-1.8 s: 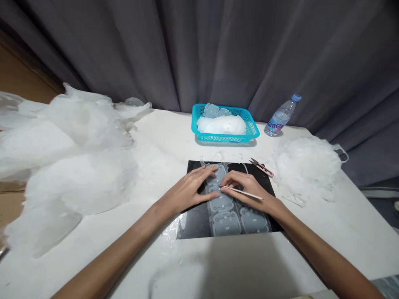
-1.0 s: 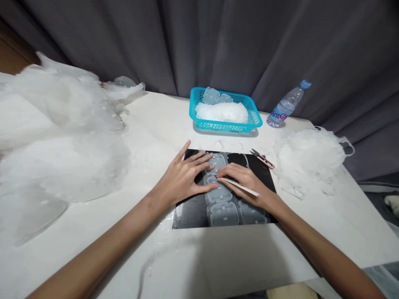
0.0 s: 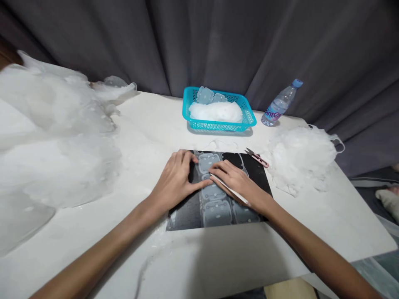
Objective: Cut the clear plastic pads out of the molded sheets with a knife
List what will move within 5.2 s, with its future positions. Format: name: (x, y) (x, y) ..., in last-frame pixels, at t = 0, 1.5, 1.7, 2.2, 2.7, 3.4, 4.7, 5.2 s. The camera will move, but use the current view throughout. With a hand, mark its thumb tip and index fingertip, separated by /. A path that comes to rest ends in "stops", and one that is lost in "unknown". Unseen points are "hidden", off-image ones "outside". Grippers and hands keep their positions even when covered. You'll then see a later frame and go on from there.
white craft knife: (229, 189) (262, 176) (235, 180) (241, 182) (243, 180) (239, 181) (231, 179) (280, 177)
clear molded plastic sheet: (227, 191) (226, 189) (227, 189) (228, 189) (230, 188) (231, 189) (223, 188) (224, 182)
left hand: (212, 180)/(199, 164) (211, 165)/(215, 168) (212, 165)/(216, 164) (221, 168)/(219, 169) (220, 169)/(220, 170) (222, 170)/(218, 176) (209, 160)/(205, 163) (240, 200)/(244, 179)
right hand: (213, 180)/(205, 174) (240, 157)/(233, 167) (225, 167)/(220, 166) (224, 170)/(223, 172) (226, 172)/(225, 173) (225, 170)/(225, 174) (223, 168)/(225, 167) (275, 163)/(252, 172)

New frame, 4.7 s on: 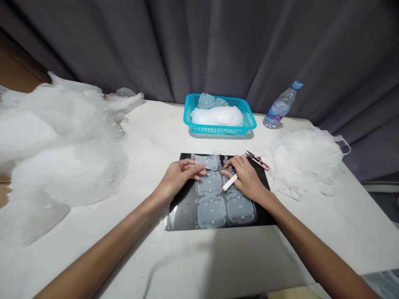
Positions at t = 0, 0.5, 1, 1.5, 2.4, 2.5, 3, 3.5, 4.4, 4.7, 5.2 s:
white craft knife: (230, 182) (278, 181) (266, 194) (264, 201) (265, 201) (264, 201) (266, 200) (259, 201) (264, 201) (277, 191) (259, 200)
clear plastic pad: (238, 176) (238, 176) (238, 176) (238, 176) (238, 176) (238, 176) (238, 176) (240, 175) (238, 180) (230, 179) (230, 181)
left hand: (207, 163)/(204, 166) (238, 202)/(243, 182) (237, 203)/(237, 174) (238, 207)/(236, 176) (239, 207)/(236, 175) (239, 207)/(235, 175) (239, 207)/(237, 175) (236, 193)/(235, 176) (235, 169)/(235, 183) (228, 174)/(229, 175) (233, 182)/(229, 176)
right hand: (223, 171)/(225, 170) (271, 166)/(251, 175) (244, 189)/(240, 189) (242, 193)/(237, 192) (243, 194)/(239, 192) (242, 194)/(238, 192) (247, 195)/(241, 192) (241, 189)/(231, 181) (240, 191)/(230, 184) (264, 167)/(250, 171) (238, 187)/(236, 188)

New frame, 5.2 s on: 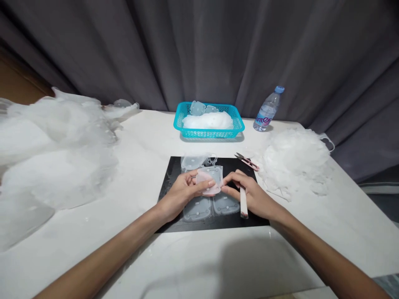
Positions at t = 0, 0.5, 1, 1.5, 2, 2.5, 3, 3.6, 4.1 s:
white craft knife: (243, 201) (232, 194) (245, 192) (239, 192) (241, 191) (231, 178) (241, 200) (242, 204) (243, 207)
clear molded plastic sheet: (211, 194) (210, 196) (213, 195) (211, 198) (208, 190) (213, 186) (212, 193) stops
clear plastic pad: (209, 180) (212, 187) (212, 183) (211, 189) (214, 200) (219, 200) (211, 190) (215, 188) (215, 191)
left hand: (216, 183)/(214, 178) (223, 188)/(221, 185) (220, 189)/(220, 181) (225, 190)/(221, 188) (221, 191)/(215, 205) (217, 198)/(220, 202) (212, 182)/(219, 184) (212, 187)/(216, 189) (211, 188)/(217, 189)
right hand: (221, 188)/(221, 189) (227, 183)/(229, 186) (223, 184)/(223, 187) (228, 187)/(229, 188) (217, 187)/(220, 190) (229, 168)/(230, 172) (222, 193)/(223, 190) (225, 188)/(221, 186) (226, 189)/(223, 189)

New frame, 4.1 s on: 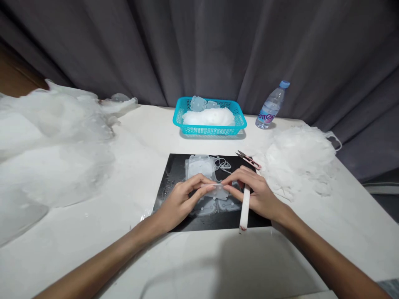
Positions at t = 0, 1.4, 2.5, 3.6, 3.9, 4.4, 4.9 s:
white craft knife: (245, 208) (242, 202) (234, 138) (224, 156) (228, 163) (238, 172) (236, 159)
clear molded plastic sheet: (211, 194) (212, 192) (206, 186) (204, 185) (205, 181) (209, 185) (209, 185)
clear plastic pad: (216, 190) (218, 185) (216, 158) (209, 172) (212, 168) (226, 189) (223, 174)
left hand: (212, 187)/(218, 188) (206, 193)/(206, 172) (186, 155)/(184, 158) (203, 191)/(200, 162) (197, 181)/(194, 157) (203, 196)/(207, 169) (207, 196)/(208, 172)
right hand: (227, 189)/(224, 188) (230, 180)/(230, 181) (220, 145)/(225, 146) (213, 161)/(208, 161) (219, 162)/(215, 160) (232, 180)/(234, 177) (228, 167)/(227, 164)

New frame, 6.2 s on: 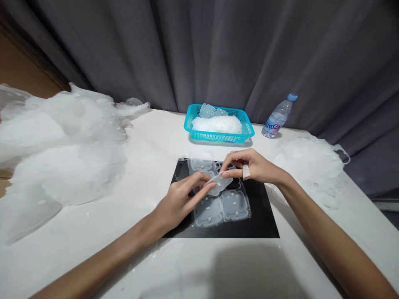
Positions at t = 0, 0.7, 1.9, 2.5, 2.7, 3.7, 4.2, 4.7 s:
white craft knife: (246, 172) (248, 173) (237, 181) (236, 188) (236, 191) (243, 186) (244, 188) (234, 192)
left hand: (212, 188)/(212, 185) (209, 183)/(203, 175) (207, 183)/(206, 181) (203, 180)/(206, 174) (197, 179)/(206, 176) (201, 185)/(209, 181) (200, 184)/(209, 180) (208, 186)/(212, 182)
right hand: (221, 178)/(224, 176) (226, 178)/(228, 176) (224, 184)/(216, 177) (225, 183)/(226, 181) (227, 181)/(228, 181) (228, 181)/(233, 178) (228, 181)/(229, 179) (224, 183)/(226, 184)

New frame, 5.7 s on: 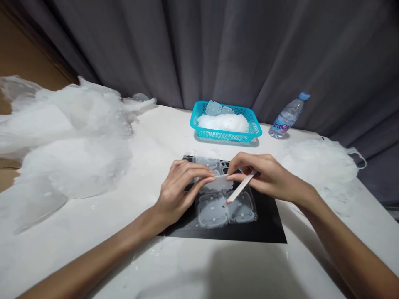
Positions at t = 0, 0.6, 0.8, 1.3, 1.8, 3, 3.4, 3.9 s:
white craft knife: (241, 186) (233, 188) (231, 186) (232, 186) (236, 189) (228, 186) (235, 187) (233, 187)
clear plastic pad: (219, 183) (213, 184) (209, 177) (215, 179) (221, 183) (215, 187) (219, 181) (216, 184)
left hand: (210, 180)/(212, 179) (212, 179)/(213, 176) (205, 173)/(206, 167) (213, 181)/(212, 173) (213, 182)/(217, 185) (214, 185)/(219, 178) (214, 187)/(220, 179) (213, 184)/(217, 173)
right hand: (231, 180)/(231, 178) (224, 189)/(218, 173) (231, 181)/(230, 184) (224, 180)/(225, 180) (230, 179)/(229, 183) (229, 177)/(225, 180) (229, 178)/(228, 181) (227, 181)/(225, 181)

